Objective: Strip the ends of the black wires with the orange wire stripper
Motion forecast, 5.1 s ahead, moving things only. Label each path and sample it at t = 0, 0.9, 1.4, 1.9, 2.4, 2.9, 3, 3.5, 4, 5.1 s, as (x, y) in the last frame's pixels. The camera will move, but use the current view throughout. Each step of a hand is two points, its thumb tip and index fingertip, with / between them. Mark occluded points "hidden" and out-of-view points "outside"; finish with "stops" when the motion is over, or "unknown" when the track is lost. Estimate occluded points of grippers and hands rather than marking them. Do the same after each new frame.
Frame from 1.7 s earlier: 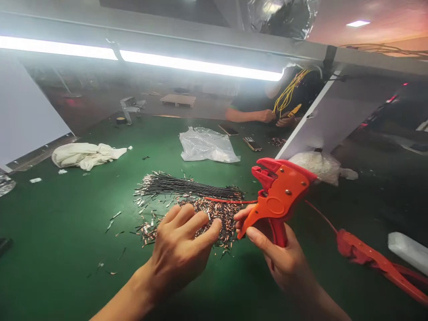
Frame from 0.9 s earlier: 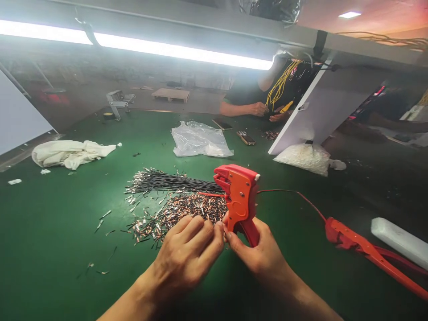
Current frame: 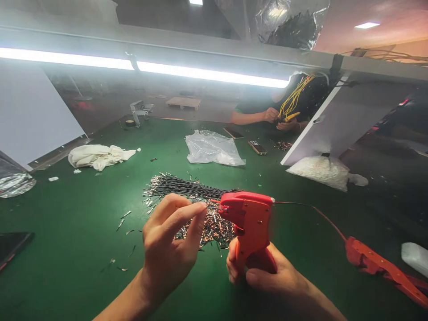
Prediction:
orange wire stripper: (253, 235) (252, 236) (251, 237) (252, 236) (250, 226) (279, 202) (279, 202) (271, 207) (259, 224) (255, 239)
short black wire: (209, 206) (214, 211) (213, 211) (213, 212) (213, 208) (225, 221) (228, 224) (240, 237) (211, 205) (213, 214)
left hand: (200, 212)/(207, 210) (201, 214)/(211, 215) (201, 215)/(210, 216) (201, 218)/(211, 219) (207, 215)/(212, 212) (207, 216)/(216, 216) (213, 222)/(225, 225) (226, 242)/(235, 239) (195, 212)/(206, 210) (191, 215)/(208, 217)
right hand: (249, 281)/(234, 265) (248, 283)/(236, 271) (248, 280)/(237, 273) (246, 278)/(242, 279) (243, 257)/(250, 277) (261, 227)/(253, 219) (258, 228)/(253, 220) (249, 235)/(247, 228) (256, 267)/(239, 256) (251, 290)/(240, 280)

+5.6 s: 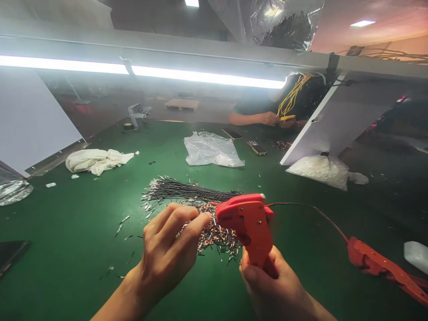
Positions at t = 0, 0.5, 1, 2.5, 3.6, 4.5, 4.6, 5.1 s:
orange wire stripper: (256, 236) (261, 211) (269, 205) (234, 216) (249, 210) (252, 218) (257, 216) (259, 214)
short black wire: (213, 215) (227, 225) (240, 235) hidden hidden hidden hidden hidden
left hand: (193, 219)/(209, 220) (194, 217)/(205, 215) (226, 243)/(234, 241) (224, 250)/(234, 261) (224, 240)/(230, 236) (220, 235)/(219, 223) (241, 258)/(231, 226) (229, 244)/(234, 223)
right hand: (243, 274)/(250, 283) (254, 235)/(248, 242) (249, 232)/(248, 227) (244, 234)/(236, 225) (239, 235)/(240, 233) (244, 271)/(229, 241) (248, 269)/(234, 239) (249, 268)/(239, 242)

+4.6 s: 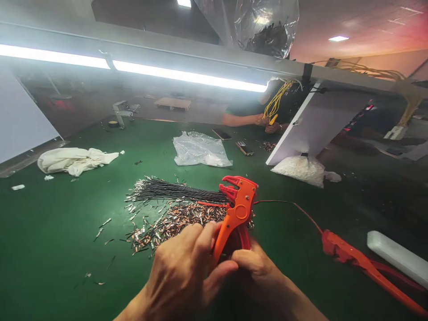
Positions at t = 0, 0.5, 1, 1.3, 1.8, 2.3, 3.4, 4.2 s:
orange wire stripper: (239, 213) (242, 211) (234, 222) (230, 225) (229, 228) (230, 228) (245, 208) (242, 214)
short black wire: hidden hidden hidden hidden hidden hidden (222, 231) (183, 211)
left hand: (224, 255)/(214, 224) (212, 242)/(218, 221) (193, 225)/(197, 218) (202, 240)/(205, 228) (207, 256)/(212, 237) (209, 251)/(211, 233) (215, 244)/(217, 238) (202, 217)/(203, 230)
right hand: (230, 265)/(217, 237) (231, 264)/(222, 239) (225, 265)/(215, 240) (219, 260)/(212, 246) (215, 256)/(211, 259) (217, 255)/(213, 260) (233, 232)/(227, 229) (226, 248)/(221, 238)

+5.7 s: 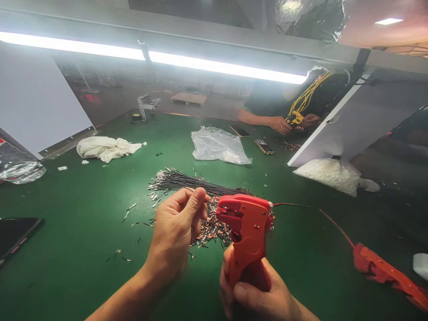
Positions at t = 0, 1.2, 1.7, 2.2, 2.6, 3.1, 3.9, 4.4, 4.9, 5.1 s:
orange wire stripper: (251, 243) (254, 237) (247, 241) (246, 240) (246, 241) (247, 240) (261, 223) (254, 229) (253, 234) (254, 234)
short black wire: (195, 191) (195, 193) (201, 198) (198, 195) (201, 200) (200, 203) (200, 194) (217, 203) stops
left hand: (210, 189)/(203, 207) (212, 192)/(204, 213) (208, 189)/(203, 205) (197, 184)/(199, 200) (205, 189)/(205, 206) (211, 194)/(205, 210) (203, 196)/(197, 198) (213, 209)/(222, 207) stops
right hand: (239, 296)/(230, 277) (247, 276)/(242, 280) (246, 287)/(229, 285) (244, 289)/(227, 280) (241, 288)/(228, 283) (236, 282)/(229, 284) (246, 247)/(245, 264) (250, 263)/(241, 272) (249, 273)/(239, 282) (247, 272)/(240, 278)

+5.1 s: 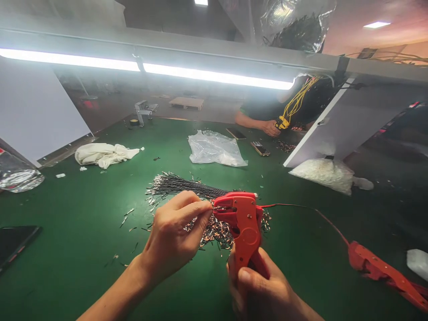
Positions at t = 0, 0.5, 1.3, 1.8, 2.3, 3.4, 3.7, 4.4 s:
short black wire: (211, 207) (209, 208) (211, 206) (210, 205) (210, 204) (210, 205) (210, 206) (148, 200)
left hand: (209, 213)/(215, 212) (207, 212)/(214, 215) (206, 208)/(212, 210) (204, 205)/(210, 209) (204, 206)/(209, 210) (204, 208)/(208, 212) (204, 209)/(208, 212) (197, 206)/(204, 207)
right hand: (241, 273)/(235, 279) (241, 269)/(241, 278) (241, 253)/(247, 274) (242, 258)/(233, 275) (242, 258)/(233, 277) (241, 260)/(243, 275) (238, 257)/(247, 277) (254, 245)/(219, 255)

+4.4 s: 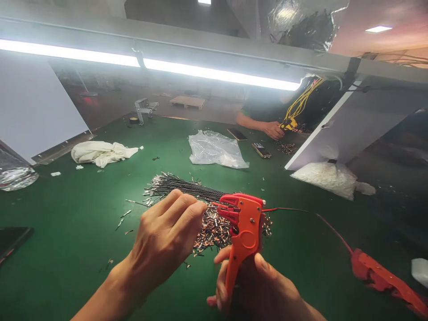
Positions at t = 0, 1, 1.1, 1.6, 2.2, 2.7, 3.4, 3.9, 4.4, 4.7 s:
orange wire stripper: (247, 239) (253, 243) (255, 244) (257, 246) (257, 245) (259, 231) (233, 304) stops
short black wire: (145, 205) (142, 220) (143, 219) (143, 218) (138, 210) (135, 204) (169, 219) (232, 237) (212, 219) (212, 215)
left hand: (197, 212)/(205, 213) (201, 222)/(208, 219) (201, 223)/(209, 221) (198, 220)/(209, 219) (202, 220)/(212, 218) (187, 203)/(195, 202) (213, 230)/(222, 228) (240, 249)/(231, 250) (233, 234)/(229, 246) (227, 225)/(225, 233)
right hand: (257, 255)/(219, 264) (259, 269)/(235, 283) (259, 274)/(236, 281) (260, 283)/(244, 290) (252, 281)/(241, 285) (256, 260)/(257, 265) (243, 286)/(243, 251) (248, 227)/(241, 235) (237, 245)/(230, 251) (237, 239)/(230, 239)

